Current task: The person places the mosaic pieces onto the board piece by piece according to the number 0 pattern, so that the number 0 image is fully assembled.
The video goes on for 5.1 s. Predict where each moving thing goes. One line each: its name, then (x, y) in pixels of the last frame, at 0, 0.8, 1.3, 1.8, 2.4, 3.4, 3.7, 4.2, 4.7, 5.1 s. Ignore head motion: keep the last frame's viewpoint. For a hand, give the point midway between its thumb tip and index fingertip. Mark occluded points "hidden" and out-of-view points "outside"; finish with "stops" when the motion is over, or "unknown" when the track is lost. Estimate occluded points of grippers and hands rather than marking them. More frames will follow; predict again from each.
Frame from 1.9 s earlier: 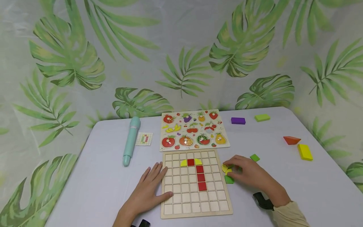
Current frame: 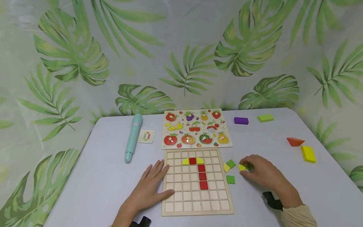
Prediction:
yellow quarter-circle tile: (242, 168) (241, 170) (227, 173) (215, 183) (205, 193) stops
green square tile: (231, 164) (231, 164) (231, 164) (231, 164) (231, 164) (231, 164) (231, 164) (232, 165) (226, 166) (207, 180)
right hand: (241, 169) (239, 171) (226, 174) (213, 183) (204, 194) (208, 189) (217, 176) (231, 165) (226, 167) (207, 181)

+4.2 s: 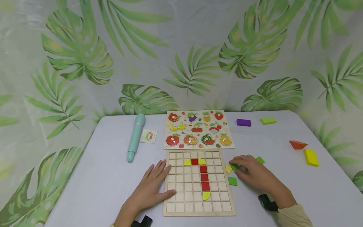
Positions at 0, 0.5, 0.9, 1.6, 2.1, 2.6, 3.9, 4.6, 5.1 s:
green square tile: (234, 166) (228, 168) (209, 181) (198, 196) stops
pale yellow quarter-circle tile: (229, 169) (229, 169) (229, 169) (229, 169) (229, 169) (228, 168) (226, 168) (202, 179) (190, 190)
right hand: (233, 167) (228, 168) (209, 182) (197, 197) (200, 194) (223, 170) (226, 169) (203, 180) (190, 191)

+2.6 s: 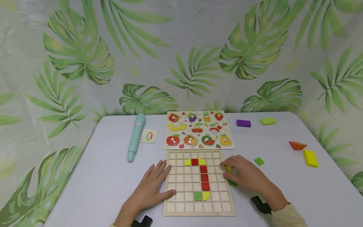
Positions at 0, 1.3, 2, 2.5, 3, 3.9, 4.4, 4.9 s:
pale yellow quarter-circle tile: (229, 168) (226, 168) (202, 179) (190, 190) (189, 195) stops
right hand: (223, 170) (226, 169) (203, 180) (191, 191) (189, 196) (209, 183) (229, 180) (231, 179)

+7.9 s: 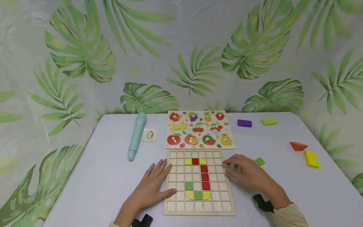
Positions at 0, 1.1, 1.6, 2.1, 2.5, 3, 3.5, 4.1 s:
green square tile: hidden (253, 167) (250, 165) (233, 163) (215, 163) (195, 171) (189, 176) (189, 177)
right hand: (226, 168) (251, 168) (248, 166) (232, 163) (215, 164) (195, 171) (190, 176) (192, 176)

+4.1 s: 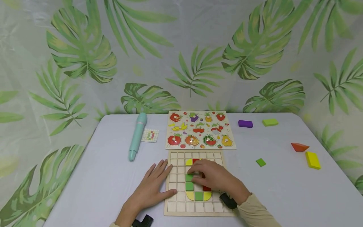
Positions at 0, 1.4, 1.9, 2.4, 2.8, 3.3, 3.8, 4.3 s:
green square tile: (261, 162) (261, 161) (255, 160) (232, 155) (212, 159) (194, 166) (189, 170) (189, 170)
right hand: (192, 176) (260, 162) (254, 161) (232, 156) (211, 160) (195, 167) (190, 169) (189, 168)

